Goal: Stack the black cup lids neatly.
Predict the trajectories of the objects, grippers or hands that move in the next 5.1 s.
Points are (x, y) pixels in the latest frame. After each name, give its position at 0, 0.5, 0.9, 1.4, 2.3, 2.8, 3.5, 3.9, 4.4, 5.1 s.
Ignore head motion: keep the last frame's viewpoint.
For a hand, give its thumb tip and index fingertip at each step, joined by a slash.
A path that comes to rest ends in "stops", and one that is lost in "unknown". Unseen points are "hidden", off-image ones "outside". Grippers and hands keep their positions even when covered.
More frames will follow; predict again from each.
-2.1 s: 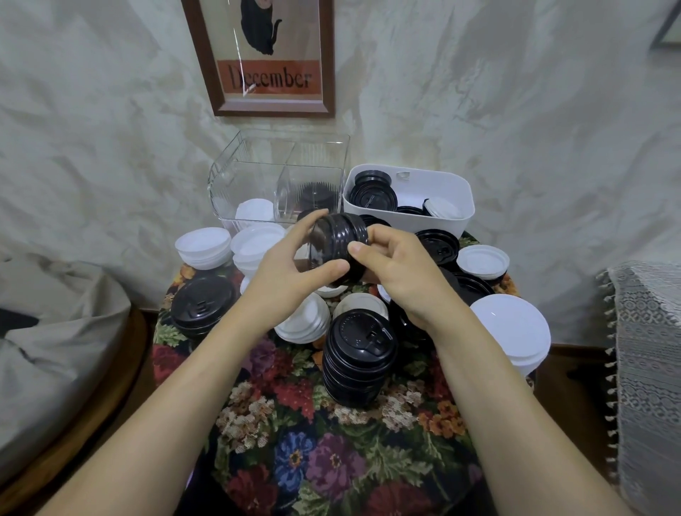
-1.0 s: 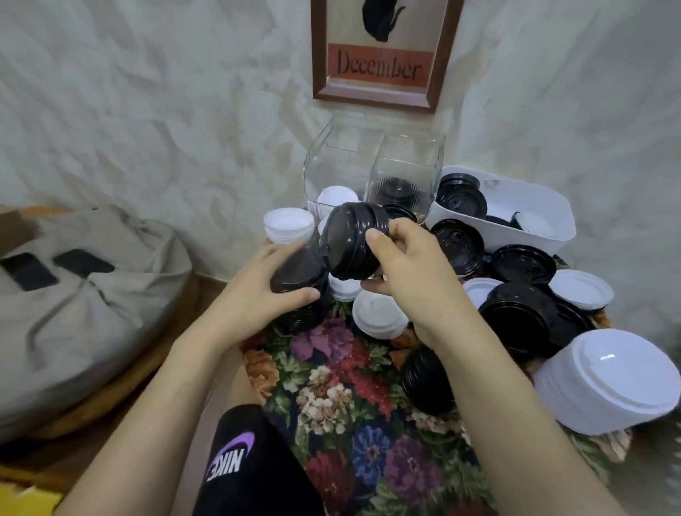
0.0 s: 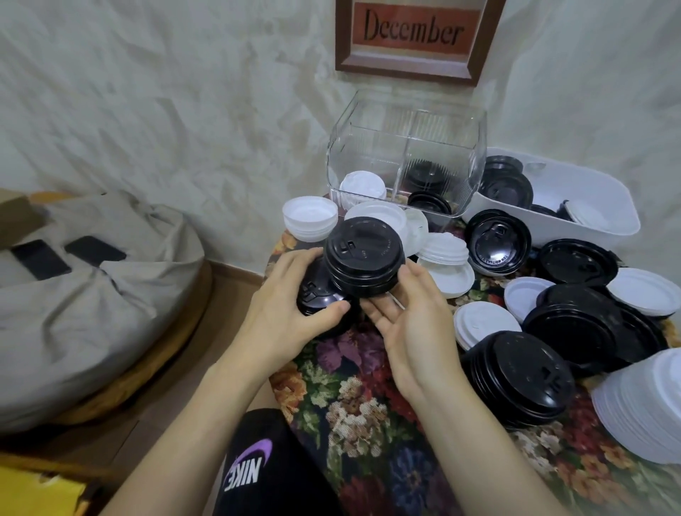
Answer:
short stack of black cup lids: (364, 254) (368, 256) (377, 268) (388, 278) (342, 265) (344, 269) (342, 263) (344, 270) (351, 268) (356, 269)
left hand: (346, 302)/(329, 249) (349, 316)/(325, 250) (347, 313)/(324, 249) (349, 314)/(327, 253) (340, 304)/(323, 247) (345, 318)/(327, 250) (342, 323)/(313, 247) (341, 316)/(324, 251) (342, 317)/(317, 244) (342, 319)/(317, 256)
right hand: (398, 268)/(384, 256) (395, 256)/(386, 258) (404, 272)/(389, 270) (414, 283)/(399, 280) (340, 264)/(364, 229) (320, 298)/(342, 247) (322, 291)/(349, 234) (328, 301)/(353, 249) (330, 289)/(354, 245) (334, 291)/(365, 256)

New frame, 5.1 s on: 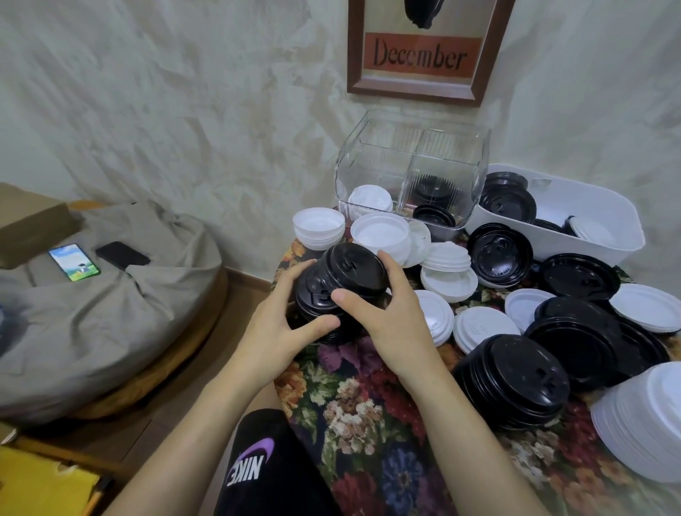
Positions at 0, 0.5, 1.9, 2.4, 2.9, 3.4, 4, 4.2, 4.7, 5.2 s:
short stack of black cup lids: (354, 273) (356, 275) (370, 272) (373, 274) (362, 271) (375, 260) (377, 264) (376, 267) (368, 269) (357, 273)
left hand: (341, 321)/(321, 262) (349, 322)/(324, 257) (373, 309)/(356, 249) (373, 312)/(355, 253) (364, 311)/(345, 243) (351, 289)/(343, 241) (357, 300)/(347, 246) (356, 304)/(344, 250) (359, 305)/(340, 241) (340, 280)/(334, 235)
right hand: (334, 294)/(362, 262) (337, 301)/(365, 257) (344, 295)/(395, 243) (351, 296)/(400, 244) (342, 293)/(384, 240) (362, 272)/(395, 240) (359, 282)/(399, 244) (355, 285)/(398, 246) (353, 287)/(390, 240) (353, 285)/(383, 244)

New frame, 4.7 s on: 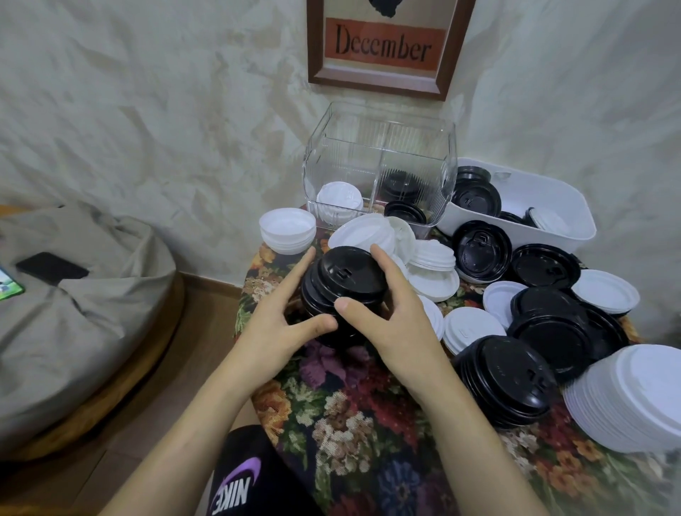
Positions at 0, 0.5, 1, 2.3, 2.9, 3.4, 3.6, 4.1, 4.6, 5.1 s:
short stack of black cup lids: (350, 277) (339, 281) (338, 284) (330, 284) (327, 285) (326, 286) (332, 284) (352, 283) stops
left hand: (345, 317)/(316, 246) (323, 293)/(310, 241) (324, 301)/(320, 258) (311, 285)/(313, 251) (307, 290)/(313, 258) (311, 286)/(313, 252) (316, 290)/(326, 256) (417, 259)/(413, 219) (506, 206)/(489, 206) (507, 212)/(498, 223)
right hand: (337, 299)/(370, 243) (336, 297)/(363, 247) (355, 283)/(359, 254) (344, 293)/(353, 262) (341, 293)/(351, 254) (337, 288)/(336, 267) (337, 286)/(349, 283) (474, 258)/(478, 236) (564, 213)/(554, 207) (544, 228)/(543, 209)

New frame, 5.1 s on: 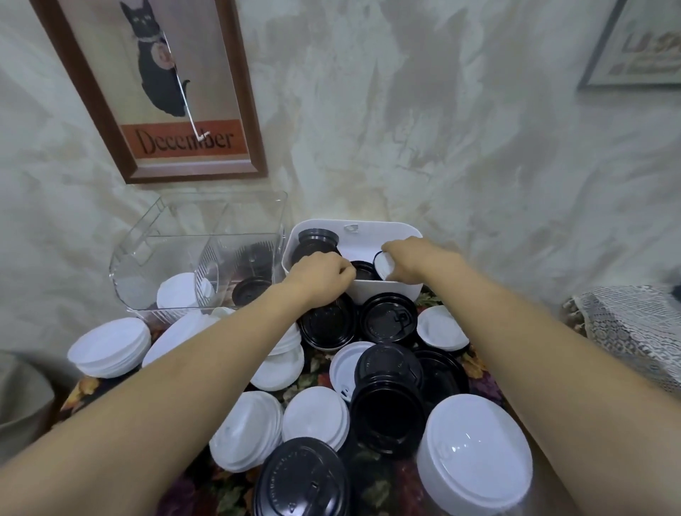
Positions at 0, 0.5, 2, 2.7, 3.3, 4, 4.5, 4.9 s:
small bunch of white cup lids: (384, 265) (373, 248) (310, 406) stops
loose bunch of black cup lids: (315, 246) (315, 246) (315, 246) (333, 259) (333, 262) (333, 240) (313, 271) (291, 317)
few nested black cup lids: (363, 270) hidden hidden (361, 270) (368, 269) (380, 265) (372, 283) (361, 280)
left hand: (344, 270)/(334, 285) (358, 254)/(356, 240) (315, 275)/(327, 265) (325, 256)/(324, 238) (333, 278)/(327, 228) (342, 237)/(334, 215) (325, 273)/(303, 241) (295, 343)/(290, 298)
right hand: (390, 273)/(389, 254) (363, 272)/(370, 224) (350, 267)/(340, 272) (359, 283)/(365, 258) (366, 269)/(366, 255) (379, 262)/(389, 256) (367, 277)/(369, 274) (354, 273)/(361, 273)

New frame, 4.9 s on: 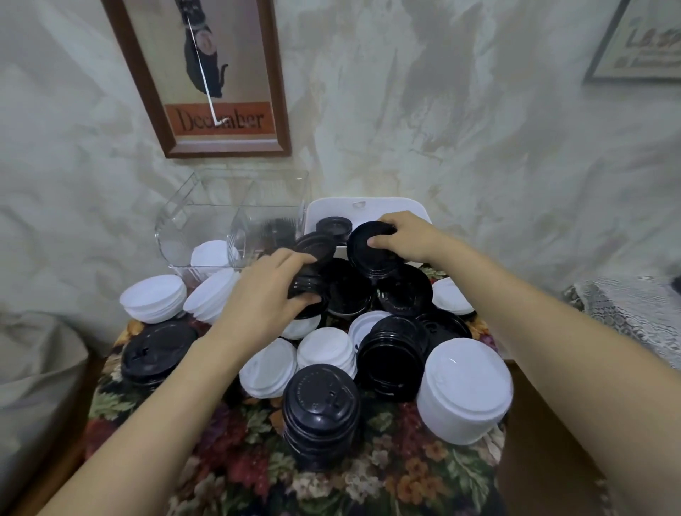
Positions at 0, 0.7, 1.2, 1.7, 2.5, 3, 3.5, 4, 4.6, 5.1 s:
loose bunch of black cup lids: (312, 275) (299, 300) (284, 298) (284, 298) (284, 298) (284, 298) (284, 298) hidden hidden hidden
few nested black cup lids: (373, 248) (356, 262) hidden hidden (305, 304) stops
black cup lid: hidden hidden (283, 247) (193, 292) (173, 340) (175, 340) (172, 343) (160, 343) (160, 343) hidden
black cup lid pair: hidden hidden hidden hidden (281, 309) (281, 309) (281, 309) (311, 307) (317, 281) (246, 286)
left hand: (315, 296)/(311, 258) (294, 316)/(309, 268) (262, 284)/(262, 250) (154, 320)/(154, 288) (145, 371)/(143, 317) (144, 377)/(146, 319) (147, 384)/(144, 328) (268, 326)/(270, 281) (298, 282)/(299, 277) (220, 289)/(235, 249)
right hand: (368, 241)/(374, 242) (353, 246)/(363, 265) (258, 270)/(256, 260) (174, 344)/(182, 267) (157, 385)/(155, 323) (163, 382)/(170, 318) (170, 378)/(169, 314) (316, 287)/(293, 274) (339, 278)/(326, 262) (247, 302)/(257, 267)

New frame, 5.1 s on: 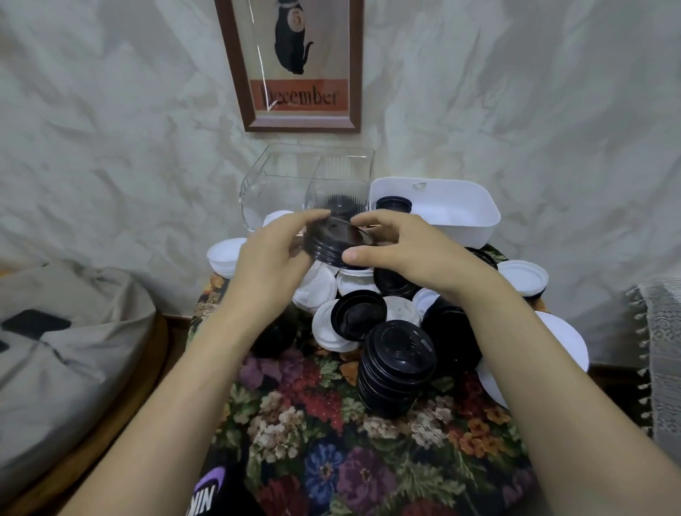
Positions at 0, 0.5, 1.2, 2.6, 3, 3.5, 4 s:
black cup lid pair: (337, 243) (234, 268) (235, 286) (237, 287) (242, 286) (240, 289) (256, 285)
left hand: (311, 246)/(326, 211) (233, 310)/(228, 242) (243, 324)/(231, 260) (243, 307)/(235, 262) (248, 311)/(243, 259) (253, 313)/(243, 265) (276, 282)/(270, 225)
right hand: (342, 256)/(346, 228) (237, 289)/(237, 249) (240, 312)/(253, 257) (250, 312)/(256, 273) (255, 312)/(260, 283) (256, 314)/(263, 283) (320, 276)/(320, 263)

